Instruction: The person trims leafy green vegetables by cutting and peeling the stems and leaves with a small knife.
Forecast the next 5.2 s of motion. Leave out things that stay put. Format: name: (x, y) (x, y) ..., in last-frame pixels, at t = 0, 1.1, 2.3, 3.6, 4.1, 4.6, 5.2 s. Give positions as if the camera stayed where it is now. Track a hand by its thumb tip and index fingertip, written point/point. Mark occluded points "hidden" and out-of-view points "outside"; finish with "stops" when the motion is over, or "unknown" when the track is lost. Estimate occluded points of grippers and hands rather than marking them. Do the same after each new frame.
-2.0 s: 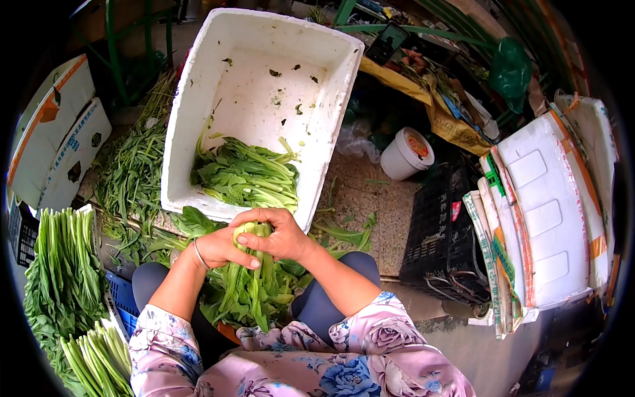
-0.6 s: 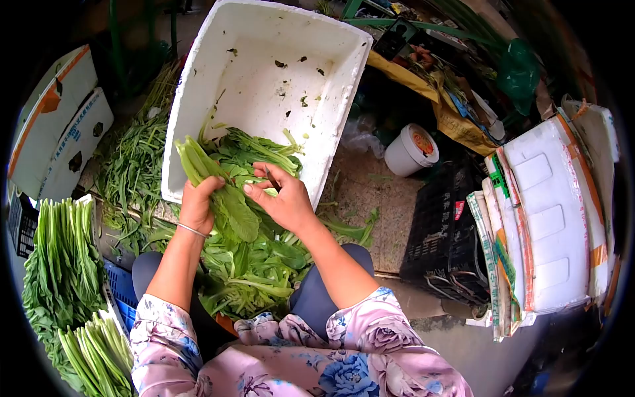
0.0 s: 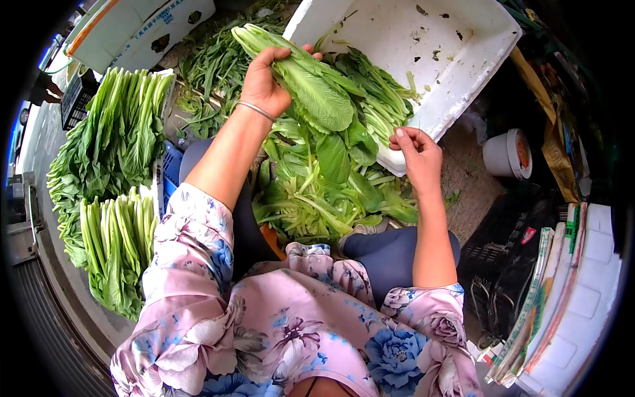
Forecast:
small green-handled knife: hidden (415, 122) hidden (382, 134) hidden hidden (399, 87)
bunch of leafy greens: (301, 79) (311, 89) (88, 272) (105, 245) hidden hidden hidden
left hand: (288, 49)/(300, 45) (290, 53)/(297, 57) (92, 263)/(75, 256) (106, 222)/(80, 219) outside/(569, 309) (437, 196)/(462, 134) (331, 139)/(335, 105)
right hand: (396, 134)/(394, 131) (389, 126)/(393, 126) (381, 123)/(380, 120) (374, 140)/(376, 138) (374, 147)/(378, 145) (392, 154)/(392, 147) (396, 98)/(400, 97)

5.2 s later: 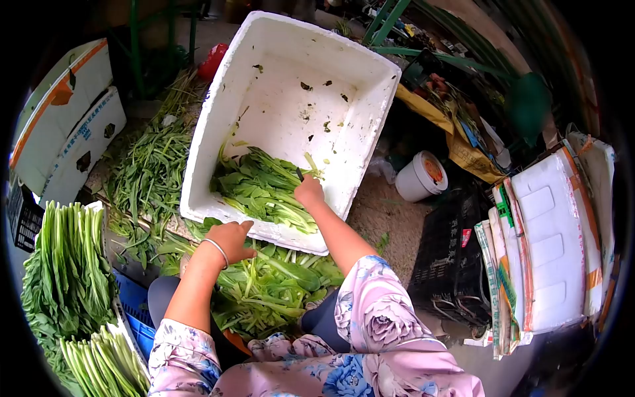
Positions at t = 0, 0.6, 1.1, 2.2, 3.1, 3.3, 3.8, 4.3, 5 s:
small green-handled knife: (300, 176) (304, 187) (301, 178) (322, 215) (305, 220) (319, 202) (309, 226) (320, 222) (320, 223)
bunch of leafy greens: (270, 181) (270, 181) (277, 183) (263, 228) (266, 244) (266, 241) stops
left hand: (251, 256)/(246, 223) (243, 258)/(238, 224) (245, 256)/(240, 224) (284, 241)/(277, 209) (285, 249)/(282, 242) (283, 246)/(282, 241) (294, 260)/(283, 234) (286, 247)/(278, 224) (291, 255)/(282, 230)
right hand: (300, 187)/(303, 184) (301, 195)/(312, 190) (297, 188)/(308, 191) (297, 227)/(294, 212) (308, 227)/(296, 211) (316, 216)/(313, 197) (296, 232)/(295, 222) (304, 220)/(308, 221) (302, 221)/(307, 225)

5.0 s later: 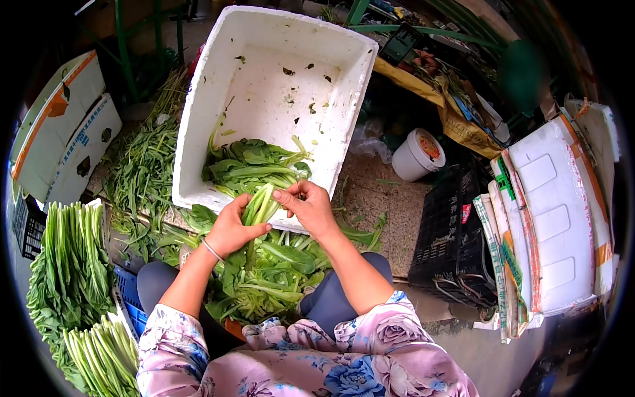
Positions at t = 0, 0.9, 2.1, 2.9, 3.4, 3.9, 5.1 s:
small green-handled knife: (296, 196) (274, 199) (288, 201) (293, 195) (294, 195) (284, 230) hidden
bunch of leafy greens: (252, 218) (236, 214) (246, 227) (251, 240) (245, 243) (219, 235) (233, 221)
left hand: (269, 229)/(261, 205) (250, 225)/(247, 205) (261, 227)/(261, 214) (257, 215)/(278, 218) (266, 226)/(270, 224) (240, 247)/(241, 231) (250, 223)/(245, 209)
right hand: (276, 193)/(284, 198) (269, 208)/(268, 185) (269, 202)/(269, 195) (277, 189)/(279, 195) (275, 198)/(278, 199) (280, 237)/(276, 233) (285, 206)/(285, 201)

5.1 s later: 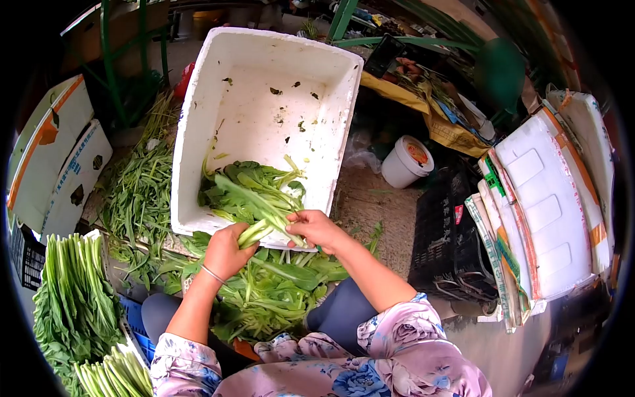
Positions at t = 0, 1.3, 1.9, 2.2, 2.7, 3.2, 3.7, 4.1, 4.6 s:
small green-handled knife: hidden (278, 224) (278, 231) (278, 234) (290, 227) (289, 231) (276, 200) (270, 185) (273, 190)
bunch of leafy greens: (238, 246) (239, 247) (232, 249) (235, 254) (231, 258) (235, 263) (202, 247) (190, 226) (184, 224)
left hand: (255, 247)/(248, 233) (262, 245)/(253, 237) (255, 247)/(248, 242) (259, 249)/(252, 240) (255, 255)/(253, 251) (258, 251)/(256, 250) (212, 219)/(209, 218) (198, 202)/(198, 204) (191, 199)/(191, 201)
right hand: (287, 227)/(286, 222) (283, 229)/(269, 221) (281, 230)/(280, 238) (269, 238)/(268, 231) (284, 235)/(288, 232) (272, 237)/(271, 234) (277, 241)/(276, 237) (270, 190)/(273, 186) (270, 201)/(271, 196)

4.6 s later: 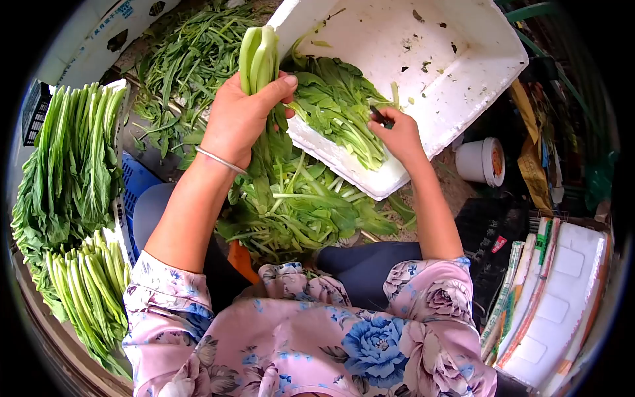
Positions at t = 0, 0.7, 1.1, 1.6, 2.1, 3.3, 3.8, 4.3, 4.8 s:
small green-handled knife: (380, 117) (380, 121) (387, 140) (402, 193) (397, 182) (362, 197) (365, 150) (366, 122) (428, 137)
bunch of leafy greens: (263, 107) (272, 109) (276, 117) (320, 175) (324, 168) (297, 166) (297, 162) (264, 120) (278, 121)
left hand: (295, 79)/(288, 80) (306, 83)/(298, 84) (311, 91)/(304, 90) (355, 195)/(354, 172) (357, 193)/(345, 173) (341, 149)/(337, 150) (330, 178)/(317, 143) (299, 110)/(282, 96) (309, 120)/(295, 103)
right hand: (370, 126)/(373, 121) (368, 130)/(374, 136) (383, 113)/(385, 122) (402, 175)/(380, 182) (399, 194)/(392, 160) (356, 208)/(357, 195) (373, 178)/(366, 177) (365, 129)/(368, 126) (410, 130)/(406, 133)

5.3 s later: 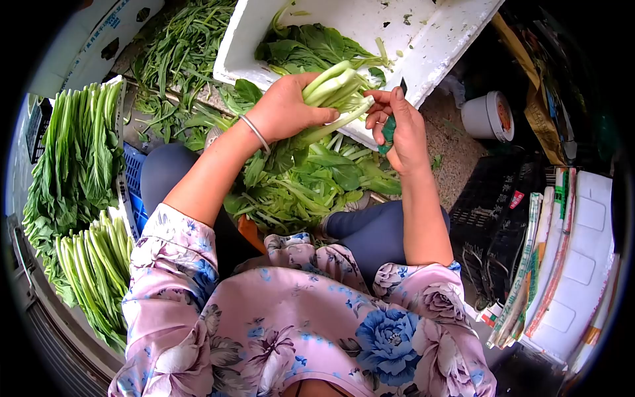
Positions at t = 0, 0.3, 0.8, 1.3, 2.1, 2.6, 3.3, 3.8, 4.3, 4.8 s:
small green-handled knife: (394, 116) (368, 132) (326, 145) (353, 99) (429, 113) (413, 123) (379, 120) (341, 161) (417, 119) (382, 117)
bunch of leafy greens: (298, 111) (294, 109) (265, 104) (258, 89) (264, 82) (299, 101) (287, 106) (265, 103) (260, 100) (299, 141)
left hand: (336, 117)/(332, 92) (325, 115)/(321, 92) (297, 111)/(296, 89) (287, 88)/(271, 65) (297, 76)/(282, 61) (338, 115)/(334, 87) (326, 121)/(322, 89) (301, 113)/(299, 88) (293, 84)/(283, 70) (330, 157)/(334, 123)
right hand: (389, 91)/(366, 98) (370, 104)/(350, 106) (331, 142)/(321, 138) (359, 108)/(363, 106) (420, 98)/(417, 97) (418, 96)/(379, 95) (388, 98)/(360, 90) (328, 170)/(328, 149) (418, 89)/(406, 87) (356, 129)/(351, 119)

